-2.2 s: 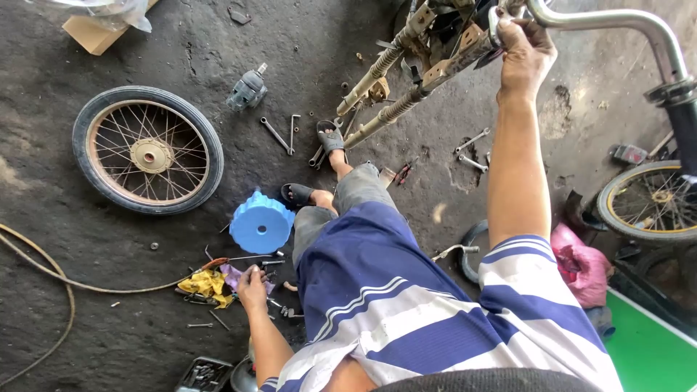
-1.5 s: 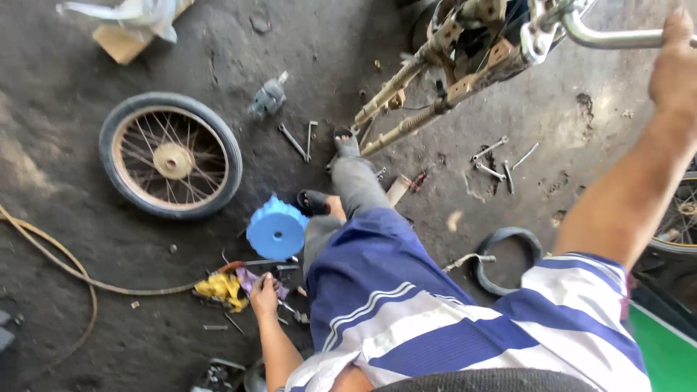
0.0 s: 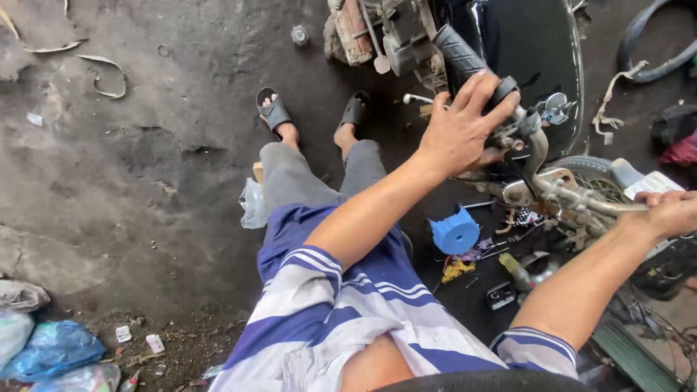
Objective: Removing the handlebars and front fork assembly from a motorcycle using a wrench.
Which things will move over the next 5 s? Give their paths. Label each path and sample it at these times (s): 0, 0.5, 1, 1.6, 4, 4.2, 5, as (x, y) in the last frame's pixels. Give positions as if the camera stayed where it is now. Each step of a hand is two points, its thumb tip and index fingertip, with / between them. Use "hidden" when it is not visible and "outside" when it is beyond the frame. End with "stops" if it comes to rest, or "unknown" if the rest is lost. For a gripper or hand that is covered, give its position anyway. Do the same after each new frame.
motorcycle handlebar and front fork assembly: (550, 187) (560, 191) (544, 188) (498, 145) (479, 187) stops
large silver combination wrench: (571, 13) (571, 13) (571, 13) (571, 13) (571, 13) (566, 8) outside
left hand: (503, 149)/(514, 95) (505, 147)/(523, 87) (495, 176)/(508, 119) (534, 229)/(554, 210) unknown
right hand: (693, 195)/(683, 205) outside/(694, 197) (677, 202)/(663, 198) (576, 207)/(597, 210) (574, 33)/(569, 26) (563, 22)/(557, 21) outside

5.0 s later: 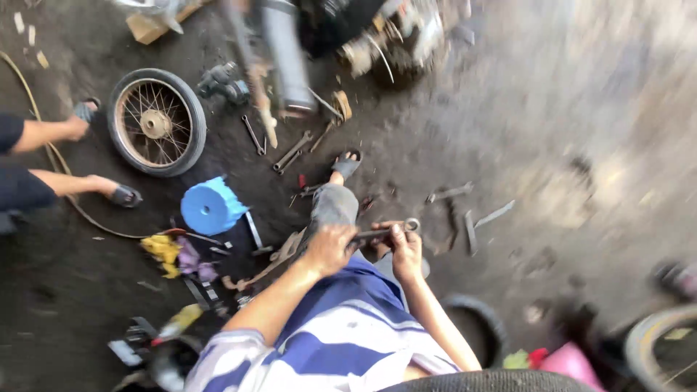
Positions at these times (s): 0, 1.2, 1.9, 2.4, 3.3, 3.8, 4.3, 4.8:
motorcycle handlebar and front fork assembly: (256, 54) (308, 13) (319, 3) (330, 19) (299, 25) (302, 33) (310, 35) (326, 20)
large silver combination wrench: (381, 231) (204, 11) (230, 29) (343, 47) (345, 22) (305, 23) (324, 32) (332, 38)
left hand: (358, 245)/(358, 232) (215, 65)/(210, 57) (251, 68)/(264, 76) (371, 44)/(389, 66) (366, 39)/(377, 51) (315, 57)/(333, 77) (343, 56)/(356, 74) (347, 54)/(359, 71)
right hand: (393, 225)/(377, 223) (255, 49)/(273, 17) outside outside outside outside outside outside

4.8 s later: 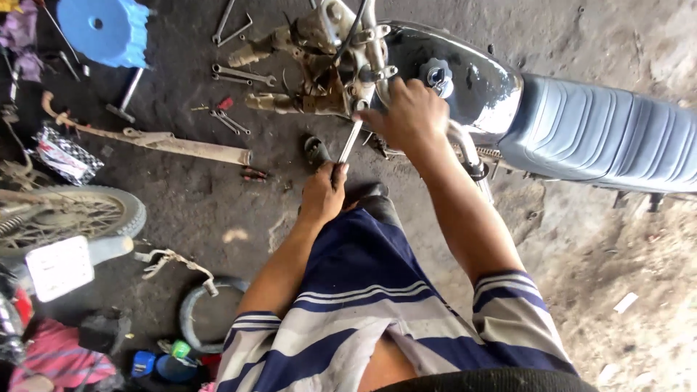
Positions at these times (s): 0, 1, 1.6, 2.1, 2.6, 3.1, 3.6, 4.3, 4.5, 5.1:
motorcycle handlebar and front fork assembly: (372, 57) (381, 54) (383, 58) (380, 59) (381, 54) (380, 58) (387, 53) (383, 45) stops
large silver combination wrench: (350, 144) (390, 124) (386, 134) (339, 147) (357, 144) (352, 140) (412, 148) (327, 122) (335, 130) (351, 138)
left hand: (347, 165)/(343, 174) (403, 127)/(409, 144) (396, 153)/(391, 172) (339, 156)/(334, 168) (351, 167)/(348, 182) (340, 159)/(338, 175) (420, 161)/(428, 183) (320, 138)/(308, 145) (335, 157)/(320, 156) (348, 163)/(340, 164)
right hand: (361, 114)/(392, 99) (370, 109)/(401, 104) (373, 113)/(393, 111) (373, 108)/(392, 111) (373, 108)/(395, 110) (377, 108)/(392, 106) (382, 98)/(378, 87) (369, 89)/(384, 101) (364, 89)/(387, 103) (366, 101)/(394, 109)

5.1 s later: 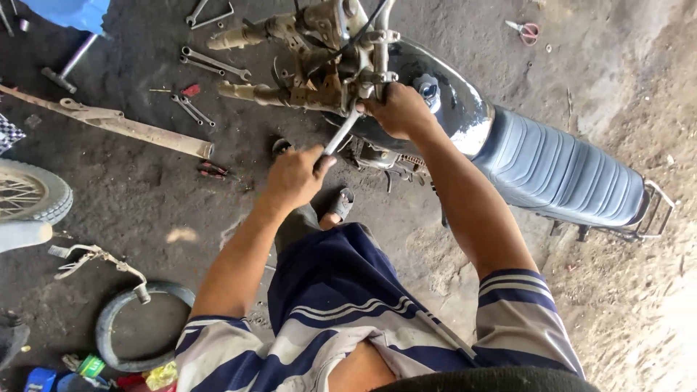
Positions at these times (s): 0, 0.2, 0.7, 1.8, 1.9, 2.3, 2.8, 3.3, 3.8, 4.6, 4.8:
motorcycle handlebar and front fork assembly: (380, 58) (381, 59) (374, 65) (374, 69) (374, 74) (377, 71) (375, 72) (376, 68) (378, 69) (373, 53) (373, 55)
large silver combination wrench: (337, 139) (332, 139) (366, 149) (332, 146) (328, 142) (336, 146) (377, 145) (381, 160) (303, 56) (300, 38) (303, 46)
left hand: (331, 164)/(321, 164) (326, 164)/(316, 173) (367, 173)/(360, 196) (326, 163)/(317, 164) (319, 153)/(312, 150) (328, 168)/(324, 160) (391, 154)/(387, 155) (374, 169)/(379, 168) (295, 61)/(279, 72) (291, 47)/(272, 60) (295, 48)/(273, 64)
right hand: (355, 106)/(379, 119) (358, 108)/(379, 127) (365, 102)/(392, 125) (363, 119)/(379, 122) (366, 121)/(377, 122) (361, 124)/(382, 125) (361, 127)/(383, 128) (361, 104)/(385, 117) (368, 8)/(374, 8) (348, 28)/(366, 4) (350, 31)/(364, 11)

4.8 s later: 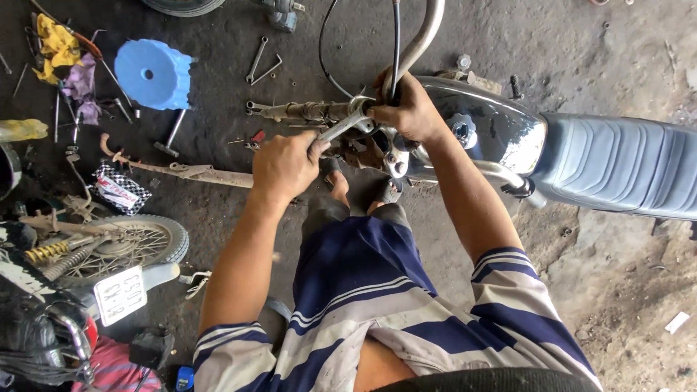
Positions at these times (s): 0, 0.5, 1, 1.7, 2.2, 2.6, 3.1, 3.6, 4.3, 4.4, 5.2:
motorcycle handlebar and front fork assembly: (394, 128) (397, 132) (394, 130) (390, 117) (400, 130) (400, 131) (397, 131) (397, 135) (396, 123) (391, 146) (404, 134)
large silver combination wrench: (332, 133) (328, 134) (329, 135) (343, 140) (378, 155) (327, 141) (325, 143) (323, 148) (350, 152) (375, 188) (334, 148)
left hand: (325, 139)/(311, 152) (323, 141)/(316, 134) (320, 142)/(315, 135) (290, 192)/(291, 198) (392, 183)/(387, 176) (305, 158)/(306, 166) (303, 151)/(299, 171) (301, 155)/(298, 161) (303, 217)/(310, 218) (362, 218)/(356, 223) (313, 160)/(308, 181)
right hand: (370, 114)/(380, 94) (370, 118)/(384, 101) (364, 111)/(375, 101) (363, 107)/(380, 103) (367, 105)/(391, 101) (371, 104)/(386, 101) stops

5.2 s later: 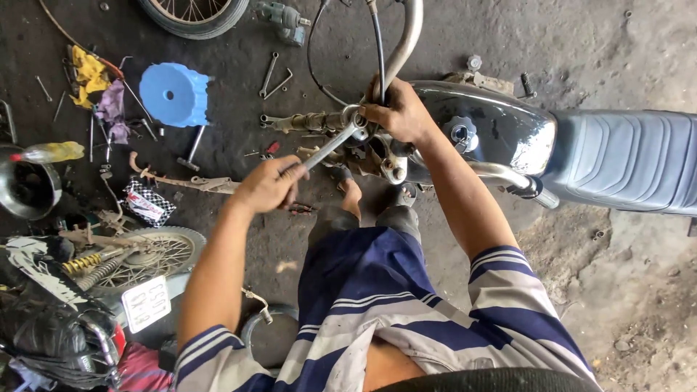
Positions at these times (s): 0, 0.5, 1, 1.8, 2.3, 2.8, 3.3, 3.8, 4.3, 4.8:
large silver combination wrench: (323, 151) (314, 140) (319, 143) (311, 157) (361, 163) (365, 161) (368, 161) (315, 123) (333, 151) (324, 141)
left hand: (303, 164)/(300, 184) (289, 153)/(288, 171) (297, 162)/(290, 184) (219, 112)/(240, 145) (374, 187)/(365, 179) (371, 177)/(377, 192) (377, 183)/(385, 199) (300, 126)/(281, 142) (329, 165)/(314, 176) (313, 155)/(313, 145)

